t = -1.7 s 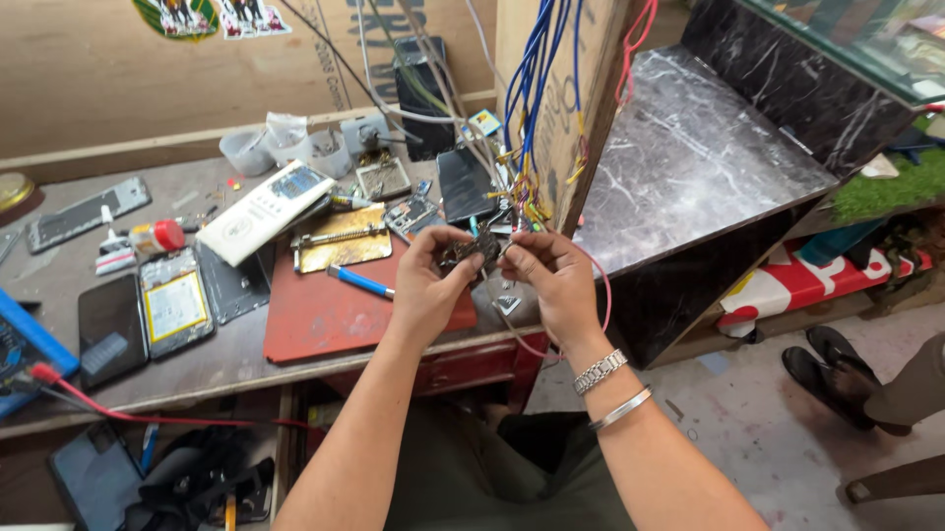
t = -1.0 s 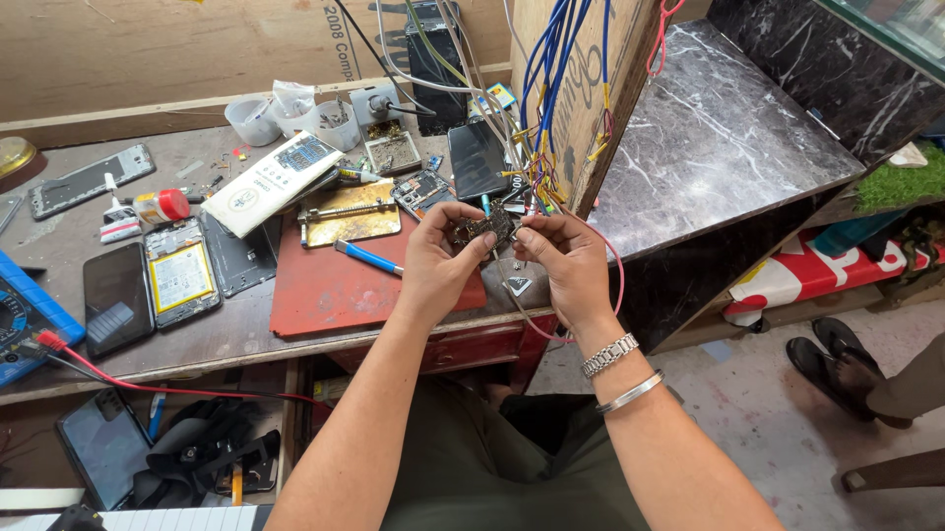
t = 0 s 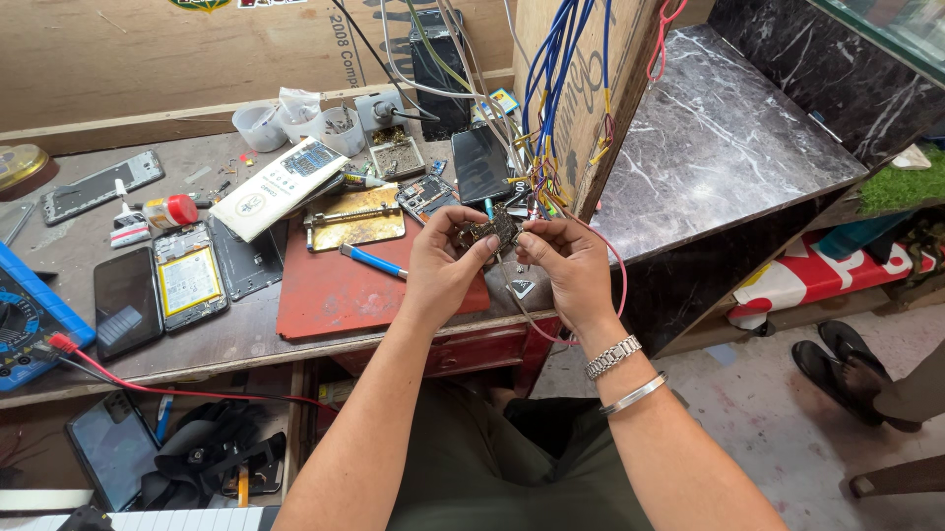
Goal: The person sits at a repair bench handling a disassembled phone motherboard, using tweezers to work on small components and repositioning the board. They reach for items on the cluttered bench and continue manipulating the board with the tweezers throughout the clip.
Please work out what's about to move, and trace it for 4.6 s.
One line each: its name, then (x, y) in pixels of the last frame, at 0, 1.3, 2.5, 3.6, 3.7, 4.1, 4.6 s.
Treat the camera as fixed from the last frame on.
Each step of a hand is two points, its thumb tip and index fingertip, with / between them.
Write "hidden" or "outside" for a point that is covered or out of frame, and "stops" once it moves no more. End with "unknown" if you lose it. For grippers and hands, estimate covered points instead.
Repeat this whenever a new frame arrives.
phone motherboard: (490, 233) (480, 187) (502, 190) (502, 186) (502, 186) (504, 183) (511, 184)
white probe with pink wire: (530, 224) (523, 175) (549, 178) (548, 172) stops
left hand: (496, 241)/(484, 222) (484, 192)/(468, 172) (512, 197)/(492, 176) (508, 194)/(488, 172) (510, 193)/(488, 172) (510, 195)/(490, 173) (516, 194)/(497, 173)
right hand: (528, 238)/(528, 229) (528, 198)/(527, 188) (554, 199)/(551, 188) stops

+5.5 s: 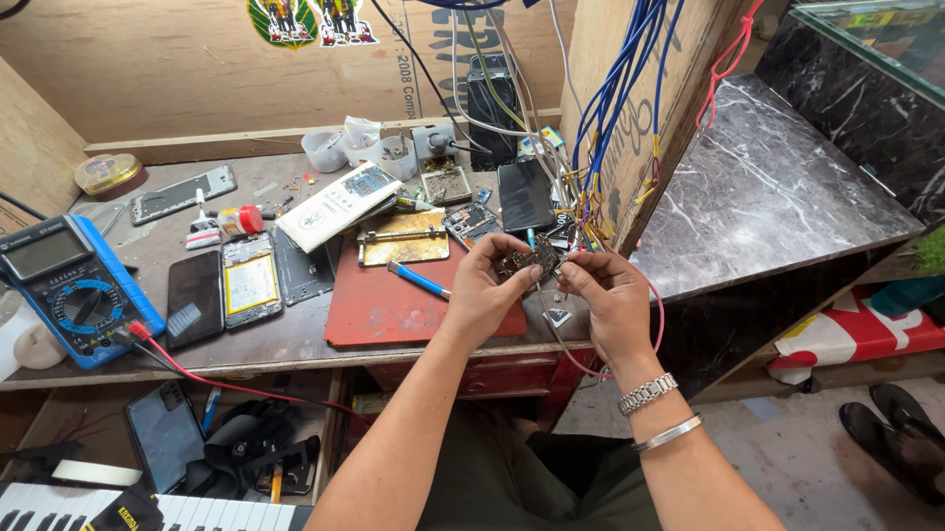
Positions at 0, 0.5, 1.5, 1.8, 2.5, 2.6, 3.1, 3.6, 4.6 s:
phone motherboard: (532, 263) (533, 263) (532, 263) (535, 261) (534, 263) (534, 257) (536, 262) (543, 268) (553, 269)
white probe with pink wire: (571, 254) (571, 254) (571, 254) (572, 254) (574, 254) (574, 247) (576, 249) (587, 254) (595, 259)
left hand: (539, 272)/(526, 251) (539, 273)/(527, 251) (537, 274)/(525, 253) (539, 269)/(526, 249) (537, 276)/(524, 254) (537, 272)/(523, 249) (540, 271)/(525, 250) (552, 279)/(539, 258) (564, 282)/(550, 259)

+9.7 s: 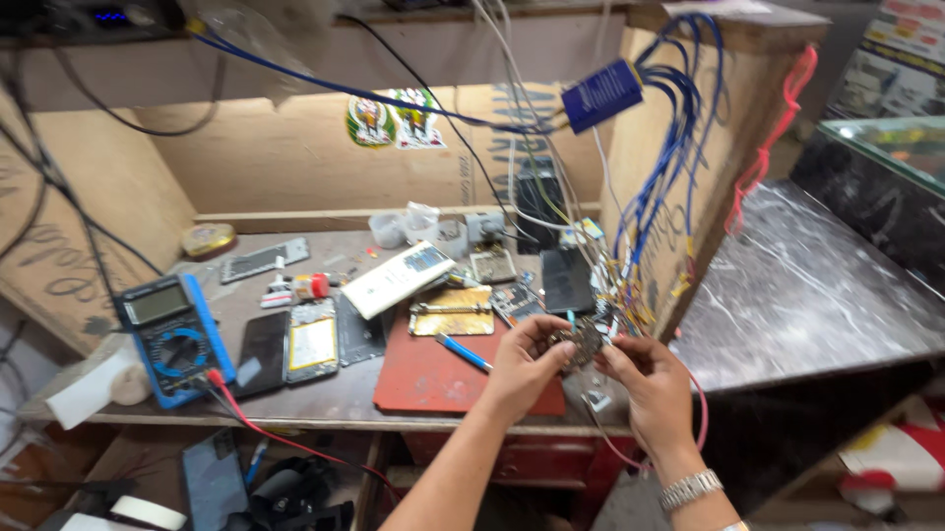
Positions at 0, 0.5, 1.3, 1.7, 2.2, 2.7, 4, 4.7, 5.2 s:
white probe with pink wire: (610, 336) (609, 327) (611, 328) (610, 329) (608, 332) (606, 332) (620, 317) stops
left hand: (572, 347)/(570, 331) (567, 347)/(565, 325) (575, 344)/(573, 325) (574, 344)/(571, 325) (574, 345)/(570, 325) (570, 344)/(567, 327) (579, 332)/(577, 313) stops
right hand: (615, 352)/(615, 343) (615, 347)/(615, 342) (617, 346)/(617, 338) (615, 345)/(617, 338) (614, 344)/(615, 337) (609, 345)/(611, 339) (627, 334)/(627, 330) stops

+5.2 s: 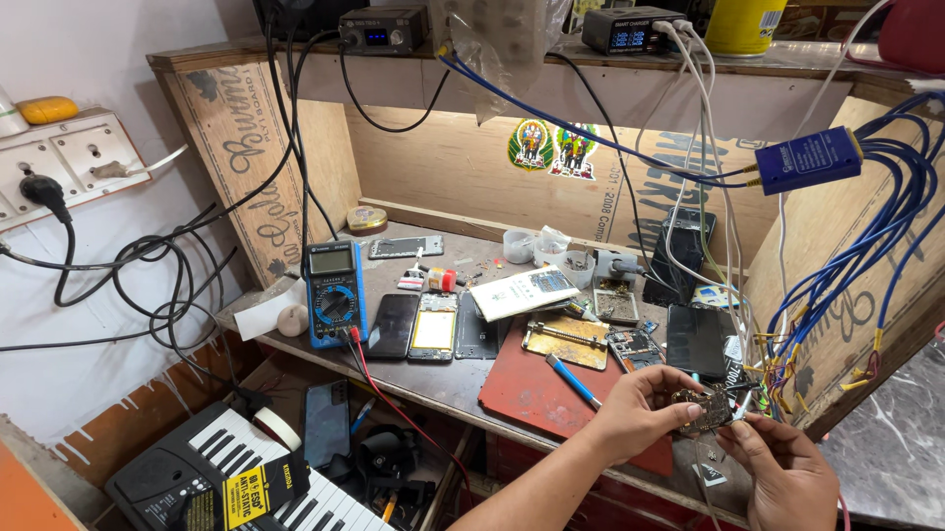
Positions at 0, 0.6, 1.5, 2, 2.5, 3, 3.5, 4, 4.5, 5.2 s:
phone motherboard: (703, 410) (705, 409) (700, 410) (696, 410) (701, 407) (704, 408) (703, 407) (688, 409) (661, 406) (667, 410)
white probe with pink wire: (743, 406) (744, 404) (740, 408) (735, 417) (736, 420) (736, 424) (736, 423) (732, 428) (718, 425) (727, 443)
left hand: (696, 410)/(698, 389) (697, 410)/(698, 387) (693, 411)/(694, 390) (687, 411)/(686, 391) (692, 406)/(691, 389) (694, 408)/(696, 389) (695, 407)/(694, 389) (681, 406)/(684, 386) (653, 401)/(656, 383) (658, 404)/(661, 386)
right hand: (749, 431)/(749, 422) (750, 429)/(749, 421) (745, 429)/(746, 422) (753, 433)/(755, 426) (754, 431)/(753, 418) (767, 433)/(763, 421) (763, 431)/(760, 417) (760, 434)/(760, 420) (705, 448)/(724, 413) (729, 451)/(744, 445)

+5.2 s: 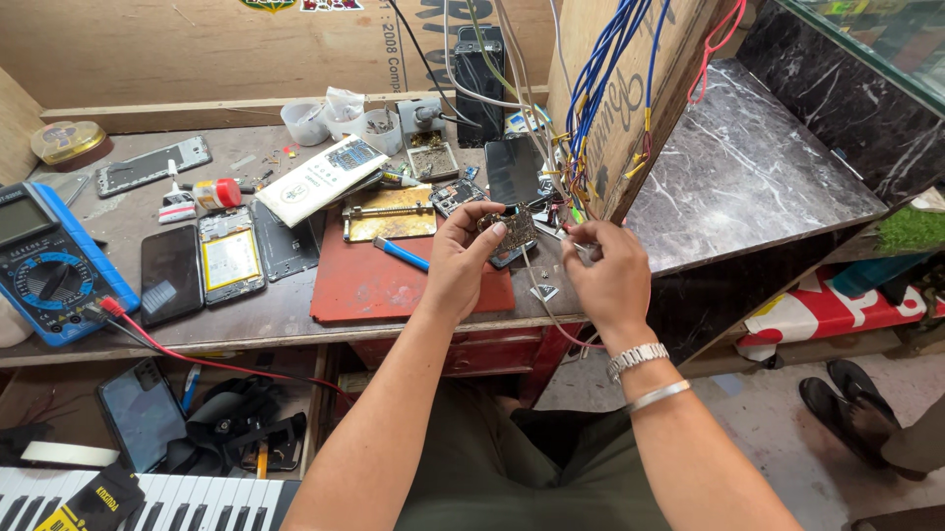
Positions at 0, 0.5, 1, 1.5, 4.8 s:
phone motherboard: (509, 230) (516, 230) (524, 238) (540, 257) (553, 257)
metal tweezers: (569, 240) (629, 247) (642, 282) (656, 307) (606, 283)
left hand: (501, 227)/(499, 210) (508, 228)/(506, 210) (526, 240)/(519, 219) (536, 257)/(531, 238) unknown
right hand: (566, 246)/(576, 235) (651, 250)/(671, 237) (669, 280)/(685, 266) (705, 308)/(723, 295) (660, 246)/(661, 237)

